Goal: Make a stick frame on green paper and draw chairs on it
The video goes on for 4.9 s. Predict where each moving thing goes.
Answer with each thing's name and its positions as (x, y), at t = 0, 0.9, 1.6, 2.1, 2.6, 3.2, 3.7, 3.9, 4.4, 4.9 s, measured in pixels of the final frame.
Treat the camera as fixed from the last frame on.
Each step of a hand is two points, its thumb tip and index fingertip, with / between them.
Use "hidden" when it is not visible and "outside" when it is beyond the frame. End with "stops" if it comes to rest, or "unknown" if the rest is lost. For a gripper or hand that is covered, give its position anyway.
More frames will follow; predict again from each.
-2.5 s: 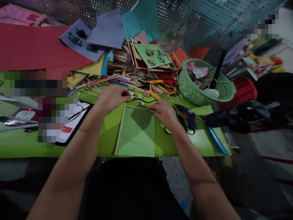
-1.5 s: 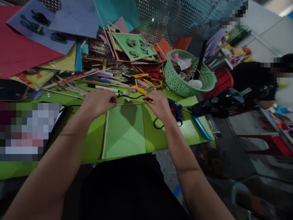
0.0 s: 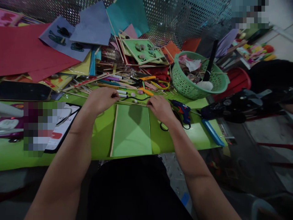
green paper sheet with stick edge: (132, 130) (121, 137) (125, 137) (118, 130) (126, 132) (123, 128) stops
blue hot glue gun: (183, 111) (183, 111) (183, 112) (202, 105) (218, 118) (173, 128) (168, 127) (167, 127) stops
left hand: (117, 99)/(117, 100) (120, 108)/(116, 107) (125, 110)/(125, 110) (133, 110)/(136, 112) (140, 114)/(142, 111) (107, 137)/(114, 124) stops
right hand: (149, 104)/(147, 105) (185, 106)/(186, 106) (182, 114)/(187, 119) (200, 111)/(202, 112) (204, 123)/(202, 114) (173, 129)/(171, 131) (169, 128)/(171, 131) stops

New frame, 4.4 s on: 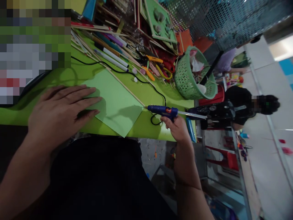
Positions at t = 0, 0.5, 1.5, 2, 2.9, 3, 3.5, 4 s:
left hand: (94, 109)/(105, 94) (94, 108)/(105, 93) (93, 107)/(101, 97) stops

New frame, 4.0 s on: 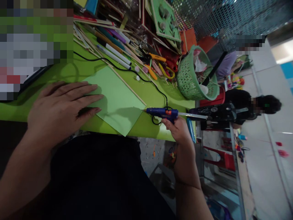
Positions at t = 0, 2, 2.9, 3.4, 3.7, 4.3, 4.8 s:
left hand: (95, 106)/(103, 95) (101, 112)/(109, 97) (98, 114)/(109, 96) unknown

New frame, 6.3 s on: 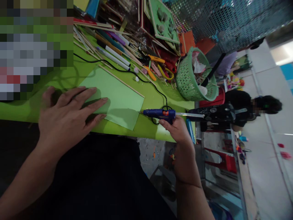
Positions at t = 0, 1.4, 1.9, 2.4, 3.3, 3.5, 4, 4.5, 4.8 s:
blue hot glue gun: (163, 114) (162, 119) (160, 121) (160, 122) (163, 119) (161, 120) (159, 123) (159, 125) (159, 126)
right hand: (158, 119)/(158, 119) (157, 123)/(159, 123) (156, 126)/(161, 127) (155, 127)/(160, 128) (158, 125)/(163, 124) (156, 125)/(160, 125) (154, 128)/(161, 129) stops

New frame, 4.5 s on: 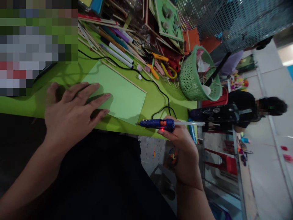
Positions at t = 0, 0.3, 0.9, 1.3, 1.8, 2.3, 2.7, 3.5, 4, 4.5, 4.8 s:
green paper sheet with stick edge: (114, 93) (114, 93) (115, 93) (115, 93) (115, 94) (115, 94) (115, 94) (115, 94) (112, 96) (113, 99) (117, 102)
blue hot glue gun: (161, 124) (161, 124) (161, 124) (161, 124) (163, 120) (163, 121) (163, 122) (163, 119) (183, 100) (176, 102) (177, 105)
left hand: (104, 109)/(110, 94) (104, 109)/(111, 93) (105, 109)/(110, 94) (104, 109)/(110, 93) (104, 109)/(109, 94) (105, 109)/(109, 94) (105, 109)/(108, 94) (104, 108)/(108, 94) (97, 112)/(102, 95) (106, 80)/(109, 71) (104, 79)/(107, 77)
right hand: (156, 129)/(164, 129) (156, 128)/(165, 129) (156, 128)/(165, 129) (156, 129)/(165, 129) (157, 125)/(166, 127) (157, 126)/(166, 128) (157, 127)/(164, 128) (158, 124)/(163, 124) (183, 105)/(182, 104) (184, 107)/(183, 106) (179, 98)/(177, 97)

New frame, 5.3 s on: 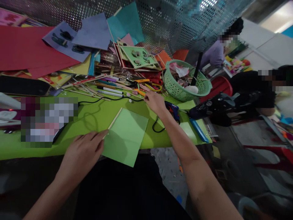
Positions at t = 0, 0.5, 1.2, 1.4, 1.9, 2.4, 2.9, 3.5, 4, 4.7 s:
thin wooden stick: hidden (135, 104) (134, 112) stops
left hand: (101, 140)/(108, 131) (110, 121)/(112, 118) (118, 103)/(117, 105) (119, 104)/(117, 106) (121, 108)/(121, 109) stops
right hand: (146, 99)/(143, 99) (149, 104)/(147, 105) (145, 113)/(143, 114) (145, 113)/(143, 115) (144, 113)/(142, 115) (145, 112)/(143, 115) (149, 111)/(147, 113) (148, 113)/(146, 115) stops

